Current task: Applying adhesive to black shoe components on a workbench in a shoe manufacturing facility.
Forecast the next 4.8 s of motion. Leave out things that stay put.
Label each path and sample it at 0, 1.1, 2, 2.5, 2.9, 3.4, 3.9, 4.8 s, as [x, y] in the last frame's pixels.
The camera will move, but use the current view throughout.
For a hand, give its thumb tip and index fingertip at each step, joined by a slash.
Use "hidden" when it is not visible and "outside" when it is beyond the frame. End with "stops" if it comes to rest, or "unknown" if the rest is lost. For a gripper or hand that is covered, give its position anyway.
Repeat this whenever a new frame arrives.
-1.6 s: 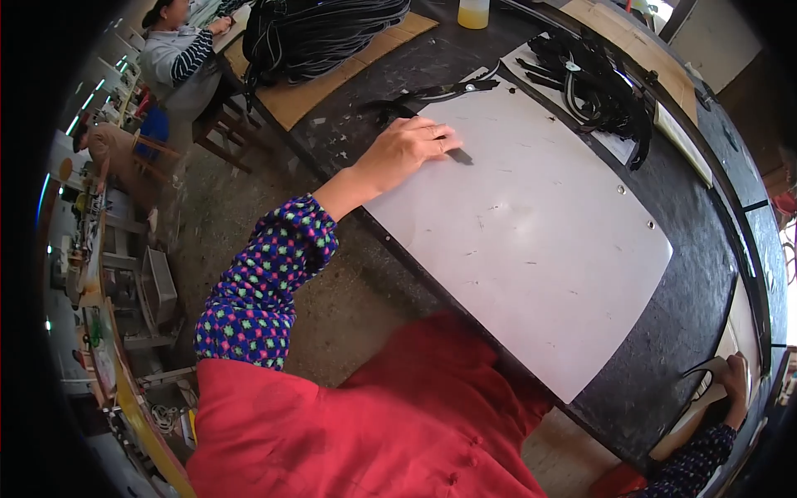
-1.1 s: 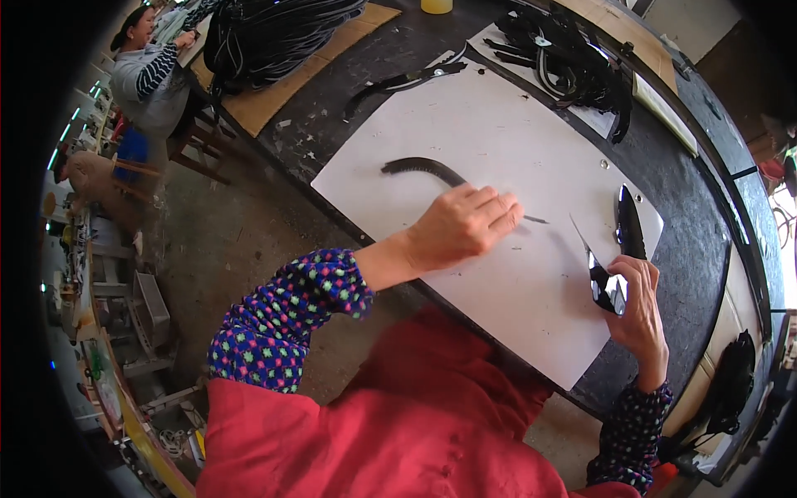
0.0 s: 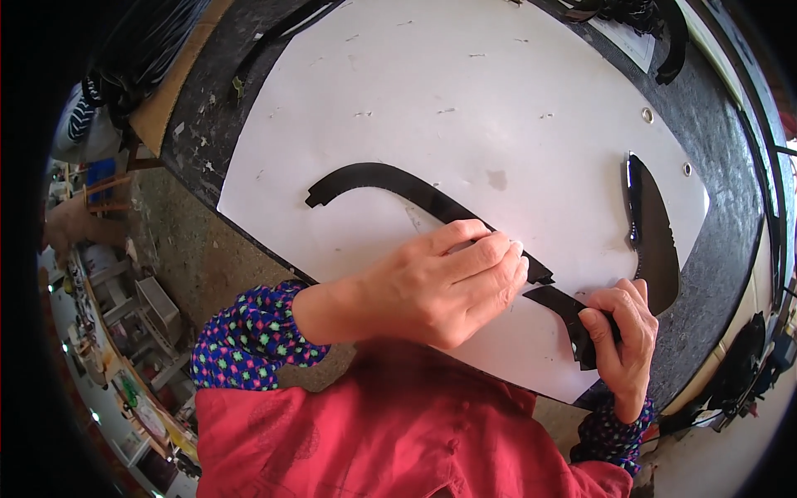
curved black strip: [430, 199] [434, 205] [434, 206] [434, 206] [439, 202] [425, 188] [426, 187] [451, 231]
glossy black shoe upper piece: [655, 249] [656, 249] [655, 251] [656, 252] [658, 269] [662, 257] [650, 277] [664, 370]
left hand: [494, 281]/[513, 262] [493, 276]/[513, 262] [495, 281]/[534, 278] [499, 275]/[534, 269] [482, 281]/[522, 265] [468, 273]/[507, 255] [468, 279]/[491, 260] [590, 363]/[641, 346]
right hand: [582, 309]/[593, 308] [582, 301]/[592, 305] [582, 298]/[589, 301] [581, 298]/[588, 300] [580, 301]/[588, 282] [604, 300]/[606, 264] [544, 193]/[525, 125] [696, 356]/[707, 329]

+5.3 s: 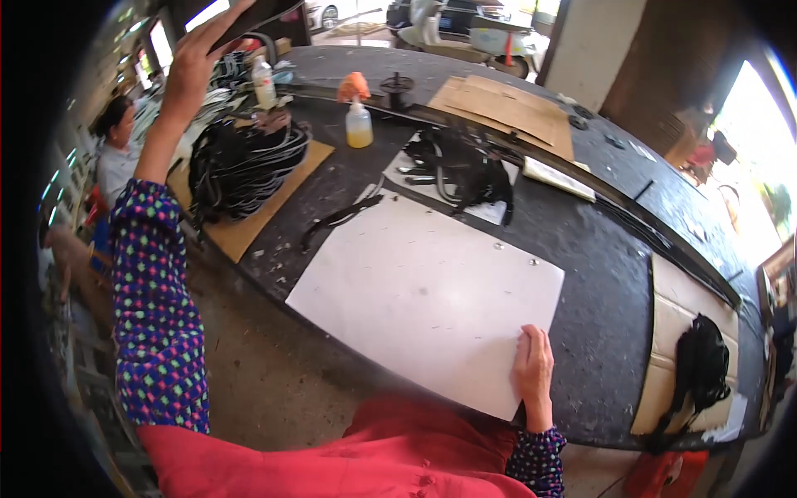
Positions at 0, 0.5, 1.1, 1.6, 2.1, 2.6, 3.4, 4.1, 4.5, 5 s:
curved black strip: [341, 214] [341, 214] [341, 214] [341, 214] [348, 213] [451, 271] [458, 311] [535, 354] [548, 378] [555, 345]
curved black strip: [346, 217] [346, 217] [346, 217] [346, 217] [353, 213] [440, 303] [496, 364] [593, 394] [582, 386] [563, 378]
left hand: [225, 42]/[245, 4] [282, 141]/[283, 118] [385, 300]/[384, 269] [368, 245]/[365, 236] [371, 208]/[365, 200] [451, 271]/[445, 264] [462, 277]/[465, 277] [542, 333]/[544, 319] [561, 362]/[561, 349] [546, 364]/[557, 333]
right hand: [525, 337]/[526, 330] [521, 335]/[524, 329] [513, 330]/[513, 321] [533, 337]/[531, 331] [533, 336]/[531, 331] [531, 328]/[533, 316] [529, 385]/[529, 382] [618, 372]/[612, 367] [612, 360]/[605, 357] [586, 353]/[584, 350]

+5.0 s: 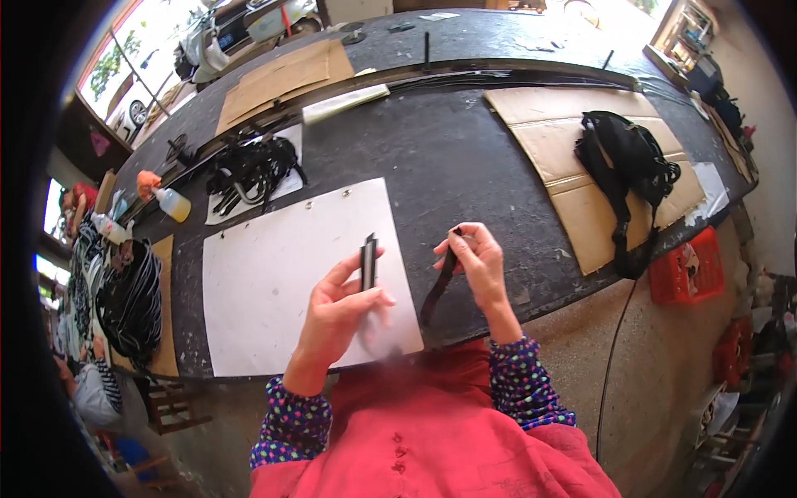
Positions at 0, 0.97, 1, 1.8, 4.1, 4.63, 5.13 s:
curved black strip: [369, 268] [423, 257] [424, 255] [427, 287] [327, 386] [299, 374] [270, 427]
curved black strip: [442, 279] [444, 282] [443, 281] [444, 273] [336, 390] [303, 376] [278, 392]
left hand: [373, 292]/[377, 250] [412, 253]/[416, 259] [415, 254]/[418, 260] [443, 289]/[437, 284] [374, 392]/[378, 379] [335, 386]/[343, 377] [310, 410]/[315, 402]
right hand: [454, 235]/[452, 233] [442, 252]/[446, 241] [443, 252]/[446, 241] [449, 251]/[454, 245] [357, 303]/[357, 298] [335, 287]/[335, 283] [307, 298]/[309, 294]

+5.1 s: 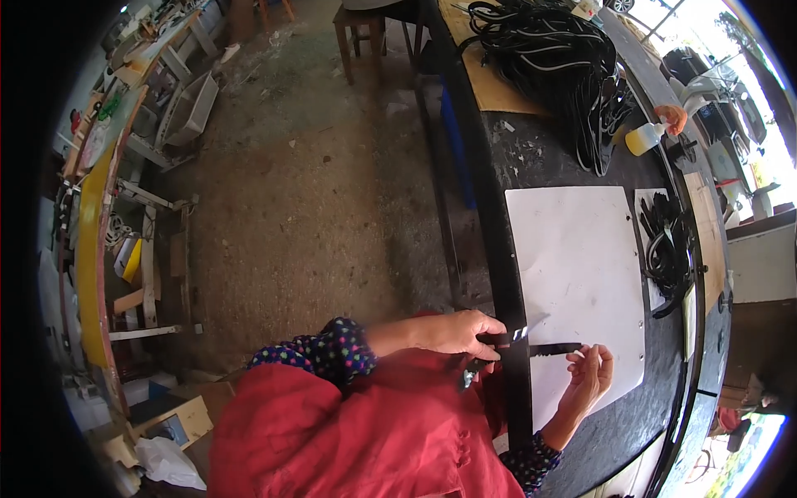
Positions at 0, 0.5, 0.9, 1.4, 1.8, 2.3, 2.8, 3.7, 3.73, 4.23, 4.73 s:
curved black strip: [511, 339] [521, 340] [565, 377] [589, 390] [601, 393] [661, 320] [680, 337] [675, 331] stops
curved black strip: [548, 350] [532, 351] [587, 375] [605, 395] [615, 394] [668, 319] [684, 331] stops
stack of black shoe uppers: [554, 65] [554, 65] [554, 65] [554, 65] [554, 65] [554, 65] [554, 65] [550, 57] [549, 55] stops
left hand: [500, 354]/[502, 354] [512, 363]/[524, 356] [527, 397]/[534, 384] [603, 393]/[594, 385] [591, 366]/[582, 366] [582, 321]/[581, 318] [582, 320]/[594, 318] [579, 136]/[605, 141] [583, 134]/[608, 139] [578, 68]/[600, 38] [577, 67]/[601, 35]
right hand: [594, 347]/[593, 345] [555, 358]/[533, 332] [572, 383]/[563, 371] [583, 403]/[577, 392] [600, 415]/[591, 415] [664, 337]/[671, 328] [681, 338]/[688, 329] [613, 328]/[616, 322] stops

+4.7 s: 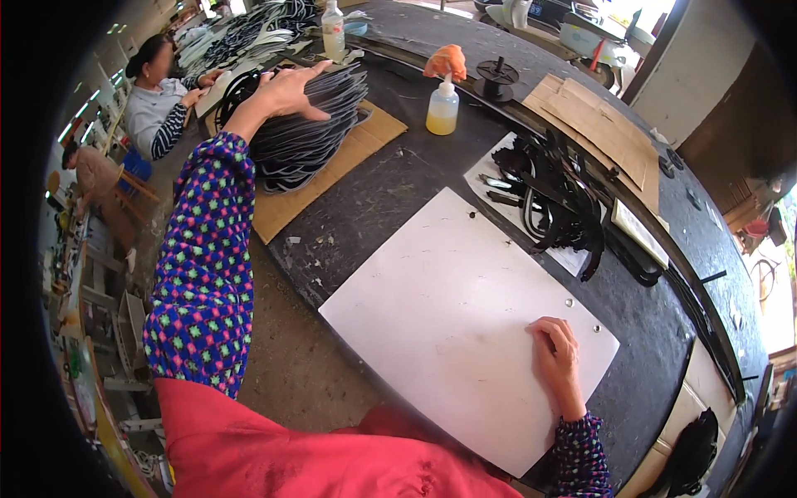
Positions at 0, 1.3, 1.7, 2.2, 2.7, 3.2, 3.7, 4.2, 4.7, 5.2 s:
squeeze bottle of yellow glue: [442, 110] [442, 110] [442, 110] [442, 110] [442, 110] [442, 110] [450, 122] [628, 366] [579, 416] [584, 456]
orange cloth: [446, 63] [446, 63] [446, 63] [446, 63] [446, 63] [446, 63] [459, 82] [671, 330] [632, 422] [659, 286]
left hand: [320, 119]/[324, 61] [530, 292]/[540, 268] [528, 290]/[535, 267] [529, 290]/[533, 272] [538, 287]/[539, 270] [457, 52]/[453, 35] [479, 79]/[465, 71] [691, 330]/[681, 306] [658, 412]/[646, 402] [677, 255]/[665, 263]
right hand: [541, 333]/[537, 329] [531, 322]/[529, 321] [534, 320]/[529, 319] [602, 398]/[601, 390] [651, 479]/[659, 470] [645, 490]/[655, 479] [644, 488]/[656, 477] [638, 455]/[664, 441] [567, 456]/[607, 427] [580, 485]/[606, 464]

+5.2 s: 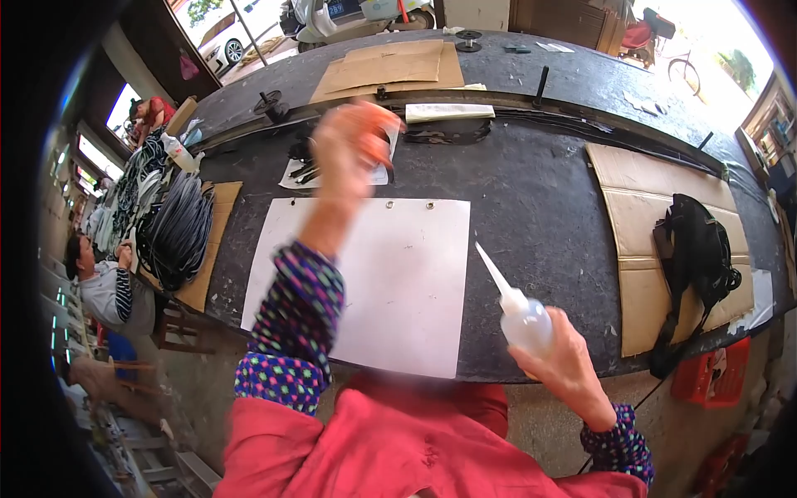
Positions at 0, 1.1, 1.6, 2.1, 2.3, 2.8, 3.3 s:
squeeze bottle of yellow glue: [526, 324] [622, 308] [620, 305] [618, 285] [618, 274] [621, 267] [617, 238]
orange cloth: [367, 134] [582, 151] stops
brown cardboard sheet: [386, 66] [386, 66] [387, 58] [343, 76] [274, 112] [323, 321] [335, 286]
left hand: [339, 107]/[349, 118] [447, 67]/[446, 62] [424, 65]/[421, 63] outside [284, 177]/[318, 131] [435, 386]/[448, 373] [399, 294]/[406, 299]
right hand: [518, 354]/[540, 316] [598, 309]/[627, 286] [594, 312]/[625, 286] [607, 301]/[638, 281] [600, 282]/[628, 262] [606, 269]/[630, 252] [600, 240]/[626, 223]

